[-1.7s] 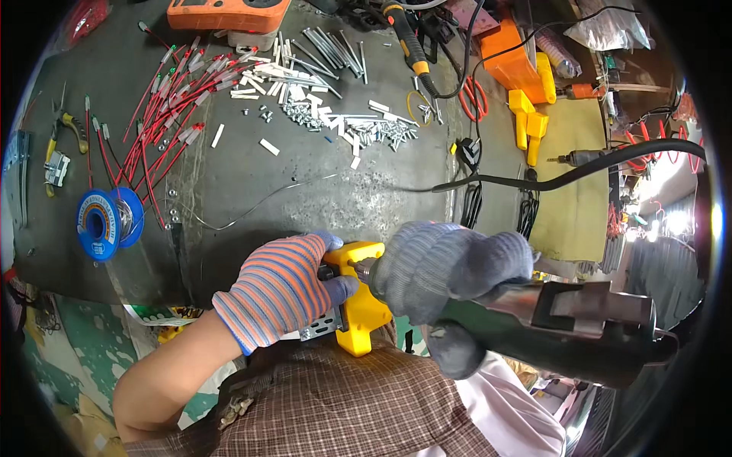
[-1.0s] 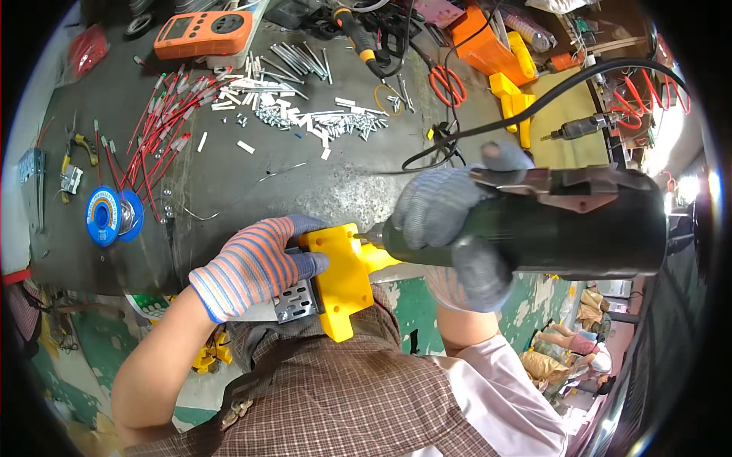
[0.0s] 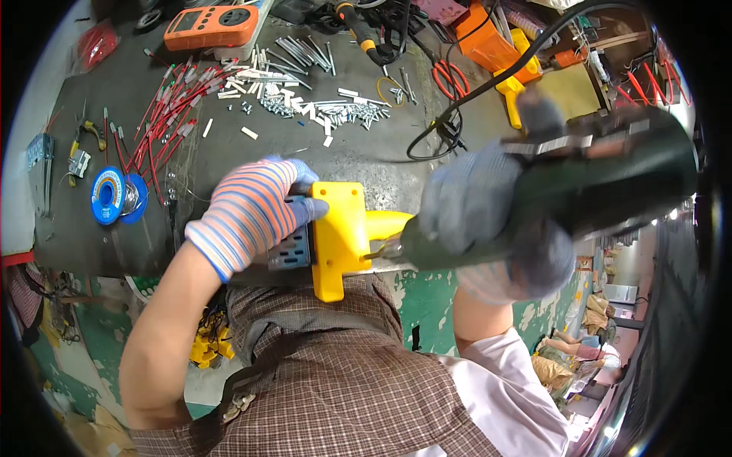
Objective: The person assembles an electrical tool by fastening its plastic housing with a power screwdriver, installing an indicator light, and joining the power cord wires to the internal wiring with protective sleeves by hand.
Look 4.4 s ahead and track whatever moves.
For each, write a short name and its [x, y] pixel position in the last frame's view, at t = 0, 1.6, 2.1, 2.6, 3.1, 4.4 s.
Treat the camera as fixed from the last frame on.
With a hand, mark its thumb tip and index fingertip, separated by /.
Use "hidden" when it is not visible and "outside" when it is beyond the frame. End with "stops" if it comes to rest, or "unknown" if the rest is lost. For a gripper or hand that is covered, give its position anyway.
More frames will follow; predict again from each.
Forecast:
yellow pipe welding tool with metal heating plate: [340, 232] [334, 203] [338, 200] [341, 215] stops
dark green electric screwdriver: [543, 200] [526, 250] [500, 236] [523, 165] [470, 238] [466, 234]
left hand: [309, 206]/[313, 182] [342, 252]/[322, 218] [345, 255]/[323, 225] [327, 271]/[328, 257] [293, 256]/[287, 235] [148, 150]/[146, 142]
right hand: [552, 228]/[507, 82] [499, 328]/[502, 136] [431, 258]/[453, 213] [608, 144]/[546, 84] [525, 221]/[504, 197] [516, 210]/[497, 200]

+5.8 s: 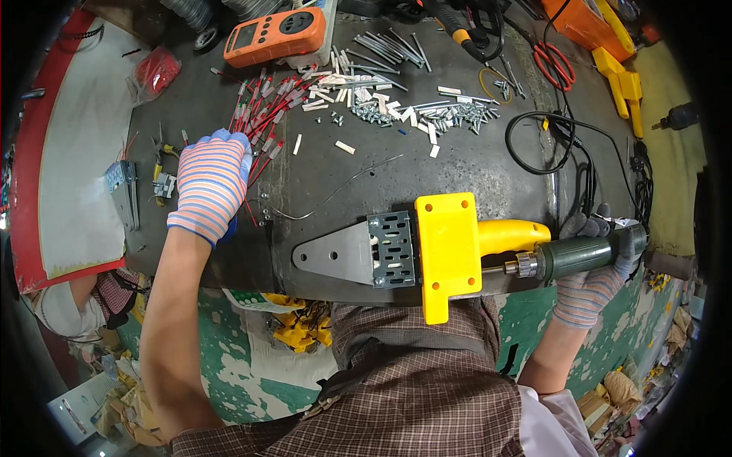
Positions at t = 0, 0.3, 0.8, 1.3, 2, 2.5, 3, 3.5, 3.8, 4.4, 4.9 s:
dark green electric screwdriver: [578, 256] [578, 256] [576, 256] [577, 255] [574, 257] [572, 260] [569, 261] [568, 264] [568, 264] [590, 225] [575, 212]
left hand: [240, 161]/[233, 151] [240, 170]/[237, 158] [241, 165]/[237, 154] [238, 167]/[236, 154] [282, 209]/[278, 207] [391, 291]/[387, 289] [391, 291]/[388, 289] [390, 290]/[392, 282] [394, 289]/[395, 280] [372, 252]/[368, 226] [385, 247]/[387, 226]
right hand: [631, 236]/[607, 208] [631, 237]/[609, 212] [632, 237]/[611, 216] [631, 234]/[607, 204] [633, 240]/[609, 206] [629, 244]/[607, 212] [629, 245]/[610, 228] [627, 248]/[610, 229] [629, 247]/[610, 231] [647, 217]/[630, 188] [625, 191]/[607, 169]

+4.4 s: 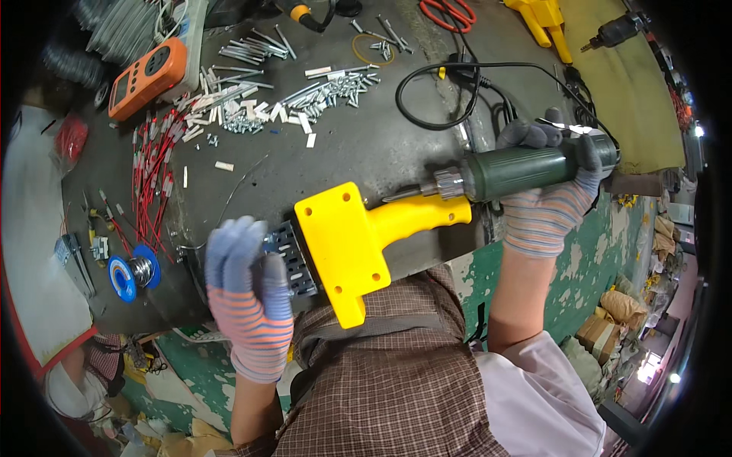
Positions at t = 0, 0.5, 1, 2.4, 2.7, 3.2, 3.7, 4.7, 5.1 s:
yellow pipe welding tool with metal heating plate: [342, 243] [343, 244] [344, 246] [349, 244] [349, 244] [347, 246] [347, 246] [282, 308] [327, 299]
dark green electric screwdriver: [520, 169] [498, 164] [496, 160] [502, 160] [504, 161] [506, 164] [504, 163] [551, 112] [557, 121]
bundled black power cord with plug: [501, 106] [501, 106] [501, 106] [501, 106] [501, 106] [501, 106] [501, 106] [501, 106] [485, 160]
left hand: [273, 260]/[262, 235] [291, 250]/[284, 229] [288, 250]/[279, 226] [286, 245]/[279, 240] [290, 246]/[280, 240] [292, 245]/[283, 235] [295, 246]/[289, 232] [275, 346]/[236, 297] [305, 336]/[281, 282]
right hand: [592, 145]/[561, 117] [555, 121]/[527, 103] [532, 109]/[509, 101] [544, 113]/[522, 108] [546, 116]/[529, 114] [549, 122]/[525, 111] [550, 122]/[523, 109] [522, 110]/[527, 88] [487, 125]/[487, 69]

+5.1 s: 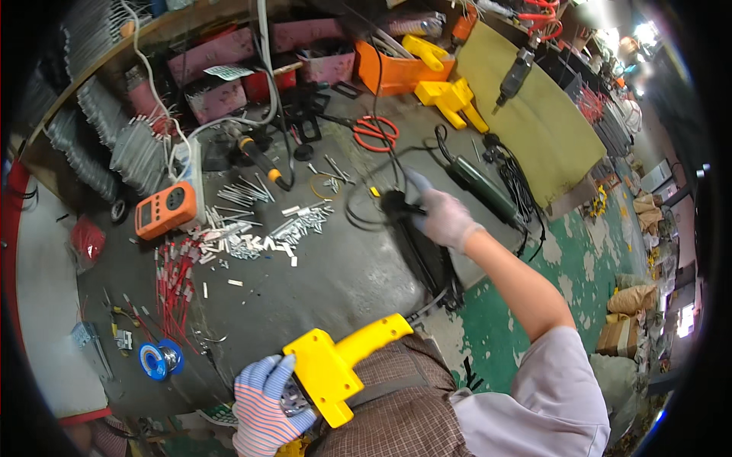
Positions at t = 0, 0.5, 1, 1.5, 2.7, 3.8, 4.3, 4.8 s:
yellow pipe welding tool with metal heating plate: [324, 370] [364, 414] [378, 403] [332, 416] [291, 355] [286, 357] [286, 357] [297, 362]
bundled black power cord with plug: [421, 246] [508, 258] [536, 288] [391, 289] [267, 187] [248, 204] stops
left hand: [312, 405]/[287, 362] [337, 456]/[360, 412] [373, 430]/[367, 397] [332, 439]/[312, 404] [270, 376]/[264, 360] [256, 381]/[257, 357] [253, 381]/[253, 355] [305, 400]/[257, 377]
right hand: [420, 218]/[411, 174] [452, 217]/[443, 176] [497, 265]/[497, 258] [364, 280]/[342, 262] [178, 183]/[177, 171] [171, 235]/[159, 213] [301, 146]/[301, 128] [357, 360]/[345, 338]

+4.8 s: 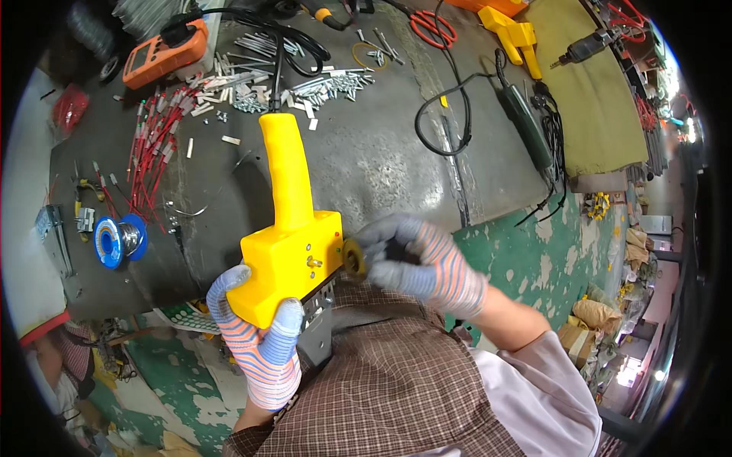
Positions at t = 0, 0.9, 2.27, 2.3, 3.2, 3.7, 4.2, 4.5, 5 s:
yellow pipe welding tool with metal heating plate: [291, 254] [305, 262] [267, 243] [267, 241] [270, 236] [270, 236] [283, 242] [282, 250] [284, 253]
round black control knob: [357, 258] [349, 264] [249, 253] [250, 251] [256, 243] [256, 243] [261, 251] [269, 258] [273, 268]
left hand: [292, 307]/[234, 269] [342, 317]/[278, 283] [276, 281]/[267, 254] [276, 280]/[266, 254] [271, 239]/[239, 252] [266, 265]/[245, 241] [272, 278]/[258, 237] [243, 289]/[223, 254] [252, 307]/[230, 258]
right hand: [372, 262]/[357, 231] [357, 288]/[357, 250] [181, 37]/[180, 33] [181, 37]/[179, 33] [179, 45]/[173, 42] [177, 50]/[174, 48] [192, 40]/[180, 35] [193, 40]/[178, 33] [188, 44]/[176, 36]

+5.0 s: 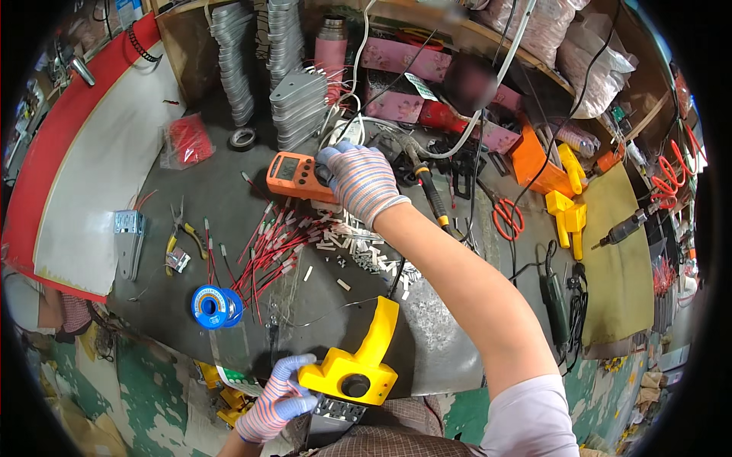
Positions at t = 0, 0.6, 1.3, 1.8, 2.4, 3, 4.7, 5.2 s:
yellow pipe welding tool with metal heating plate: [357, 375] [364, 360] [349, 365] [359, 366] [359, 366] [367, 369] outside [193, 453]
bundled black power cord with plug: hidden [407, 202] [407, 202] [407, 202] [407, 202] [407, 202] [198, 299] outside
round black control knob: [355, 385] hidden hidden [365, 371] [365, 371] [358, 377] outside hidden
green sheet of round stickers: [237, 379] [237, 379] [237, 379] [248, 386] [247, 387] hidden [238, 410] [238, 410]
left hand: [318, 401]/[312, 361] [336, 382]/[331, 346] [228, 380]/[217, 363] [258, 388]/[259, 376] [257, 391]/[255, 378] [380, 411]/[358, 366] [68, 410]/[82, 311] unknown
right hand: [334, 175]/[326, 161] [314, 373]/[330, 346] [303, 376]/[300, 356] [267, 388]/[263, 376] [267, 385]/[263, 376] [412, 364]/[412, 356] unknown

